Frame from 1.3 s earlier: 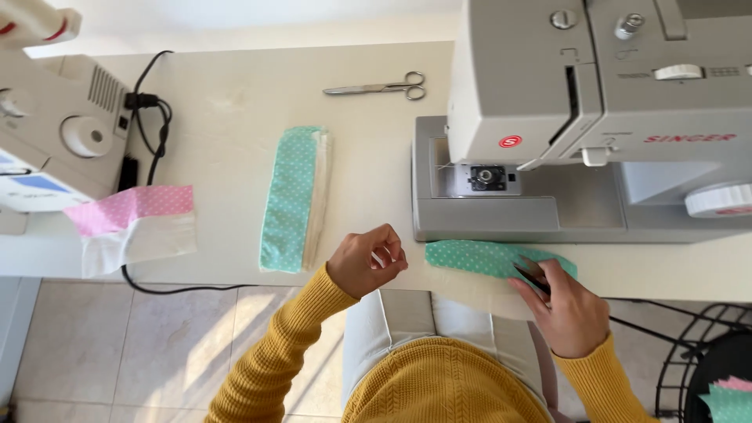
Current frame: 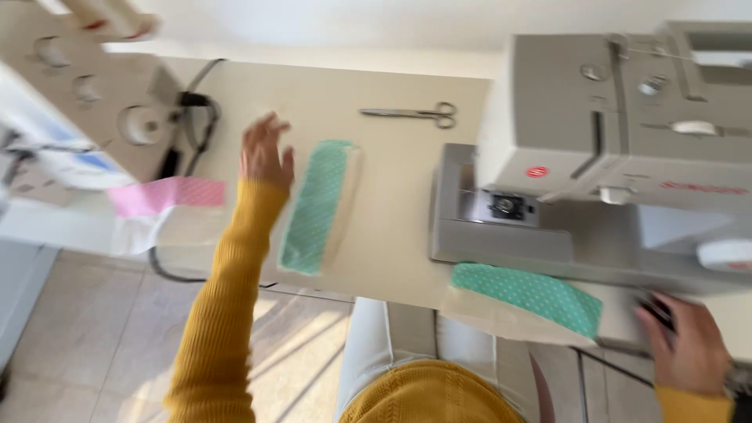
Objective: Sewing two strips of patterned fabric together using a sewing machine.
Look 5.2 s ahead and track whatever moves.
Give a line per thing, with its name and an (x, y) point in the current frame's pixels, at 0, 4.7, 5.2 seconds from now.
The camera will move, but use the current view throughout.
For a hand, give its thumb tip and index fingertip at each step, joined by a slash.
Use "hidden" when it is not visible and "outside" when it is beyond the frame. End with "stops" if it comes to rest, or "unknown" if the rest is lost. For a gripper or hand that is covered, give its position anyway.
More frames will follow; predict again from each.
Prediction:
teal polka-dot and white fabric strip: (318, 207) (318, 204) (302, 205)
left hand: (290, 151)/(286, 131) (307, 267)/(302, 264) (298, 247)/(299, 243)

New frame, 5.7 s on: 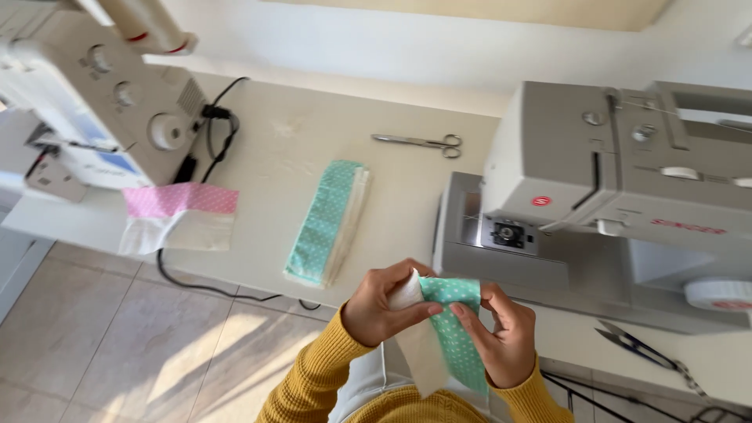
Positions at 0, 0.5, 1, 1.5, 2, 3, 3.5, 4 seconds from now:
teal polka-dot and white fabric strip: (441, 329) (503, 301) (508, 281) (515, 280) (521, 291) (527, 300) (539, 307) (525, 321)
left hand: (438, 311)/(435, 280) (507, 274)/(498, 257) (465, 210)/(460, 209) (405, 176)/(398, 176) (510, 260)/(498, 244) (514, 294)/(517, 275) (532, 340)/(529, 302) (525, 335)/(532, 293)
right hand: (452, 309)/(461, 301) (516, 303)/(531, 297) (520, 287)/(521, 271) (520, 292)/(526, 272) (539, 280)/(560, 255) (532, 262)/(553, 239) (570, 269)/(600, 259) (559, 292)/(587, 280)

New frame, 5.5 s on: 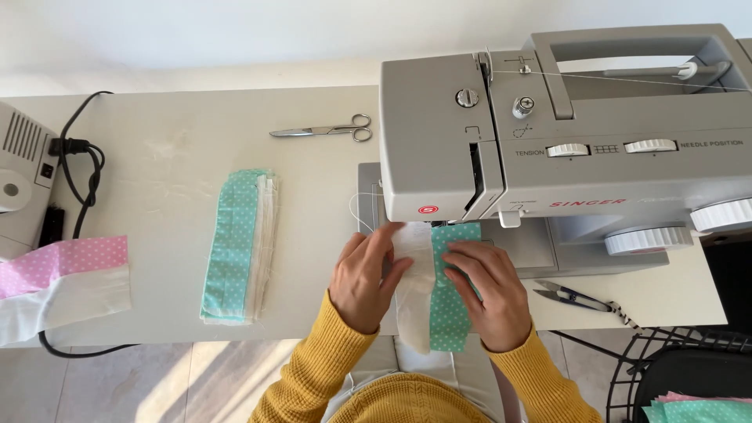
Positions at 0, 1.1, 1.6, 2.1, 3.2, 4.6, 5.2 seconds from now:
left hand: (409, 261)/(398, 224) (410, 245)/(425, 226) (406, 265)/(418, 242) (404, 261)/(422, 234) (418, 241)/(411, 236) (406, 275)/(421, 251) (424, 279)/(429, 244)
right hand: (448, 269)/(450, 253) (443, 269)/(432, 240) (445, 268)/(431, 246) (443, 271)/(432, 252) (436, 283)/(423, 258) (439, 294)/(427, 271) (466, 238)/(440, 216)

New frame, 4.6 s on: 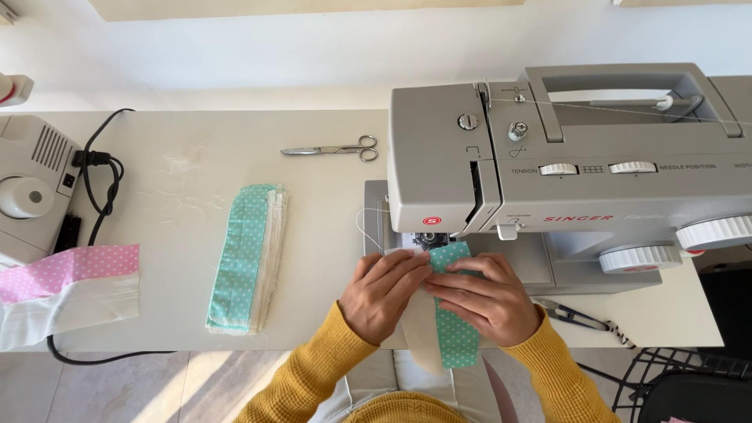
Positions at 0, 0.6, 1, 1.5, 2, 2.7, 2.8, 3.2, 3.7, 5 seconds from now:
teal polka-dot and white fabric strip: (439, 307) (429, 293) (434, 284) stops
left hand: (410, 287)/(424, 264) (427, 292)/(432, 257) (426, 284)/(429, 240) (425, 279)/(423, 238) (424, 278)/(424, 239) (423, 279)/(422, 240) (423, 281)/(422, 240) (432, 318)/(432, 265) (412, 298)/(417, 272) (416, 306)/(423, 296)
right hand: (441, 307)/(430, 284) (467, 255)/(442, 232) (496, 228)/(497, 214) (490, 217)/(492, 203) (486, 238)/(489, 225) (476, 218)/(482, 202) (475, 219)/(481, 201) (462, 267)/(454, 245) (468, 295)/(446, 276) (460, 268)/(429, 246)

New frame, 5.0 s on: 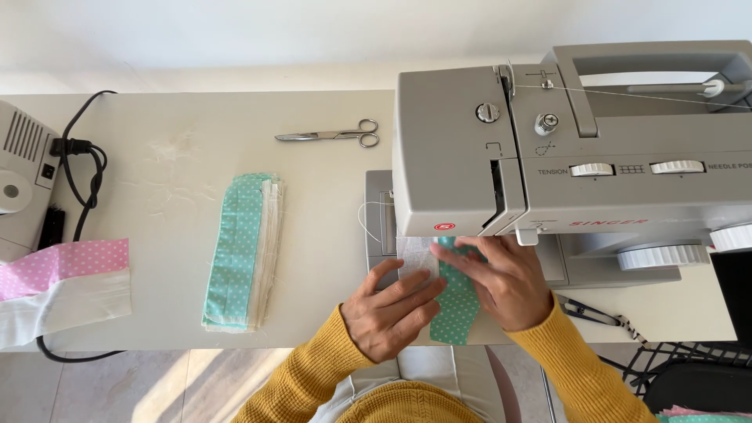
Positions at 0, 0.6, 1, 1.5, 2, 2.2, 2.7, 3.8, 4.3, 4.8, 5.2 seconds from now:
teal polka-dot and white fabric strip: (439, 282) (440, 281) (439, 280) (439, 275) (442, 267) (440, 262) (442, 266) stops
left hand: (422, 310)/(430, 300) (428, 285)/(434, 246) (431, 290)/(436, 246) (433, 290)/(437, 243) (433, 293)/(436, 245) (429, 294)/(430, 246) (425, 296)/(426, 249) (427, 298)/(424, 246) (436, 328)/(442, 297) (421, 319)/(426, 308) (423, 321)/(423, 304)
right hand: (468, 266)/(436, 245) (460, 307)/(437, 283) (461, 311)/(438, 287) (462, 309)/(440, 284) (467, 305)/(441, 277) (471, 300)/(442, 274) (470, 292)/(445, 263) (453, 278)/(443, 246) (469, 316)/(467, 301) (448, 314)/(449, 311) (440, 320)/(444, 319)

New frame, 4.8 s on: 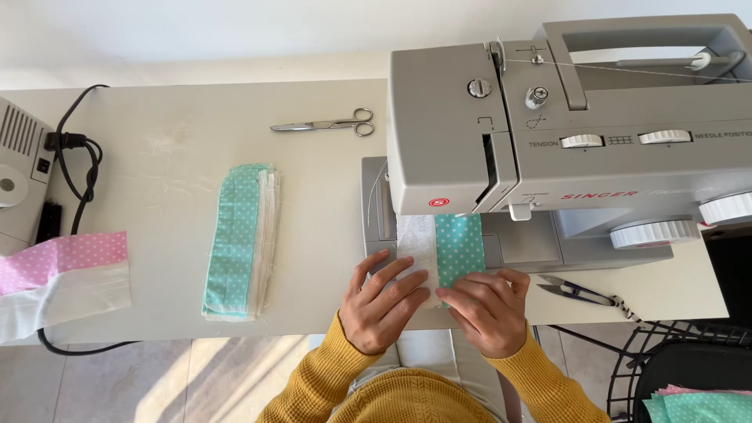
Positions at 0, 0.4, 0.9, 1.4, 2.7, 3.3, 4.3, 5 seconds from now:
teal polka-dot and white fabric strip: (437, 250) (435, 249) (434, 248) (434, 247) (436, 231) (435, 225) (430, 216) (423, 215)
left hand: (417, 298)/(421, 287) (419, 299)/(419, 282) (421, 283)/(421, 234) (420, 283)/(425, 240) (425, 273)/(421, 222) (421, 268)/(415, 215) (424, 274)/(418, 218) (421, 276)/(412, 218)
right hand: (444, 294)/(445, 290) (436, 300)/(439, 298) (434, 303)/(438, 303) (437, 303)/(440, 300) (441, 275)/(443, 270) (437, 270)/(438, 254) (433, 256)/(434, 226) (432, 250)/(432, 211)

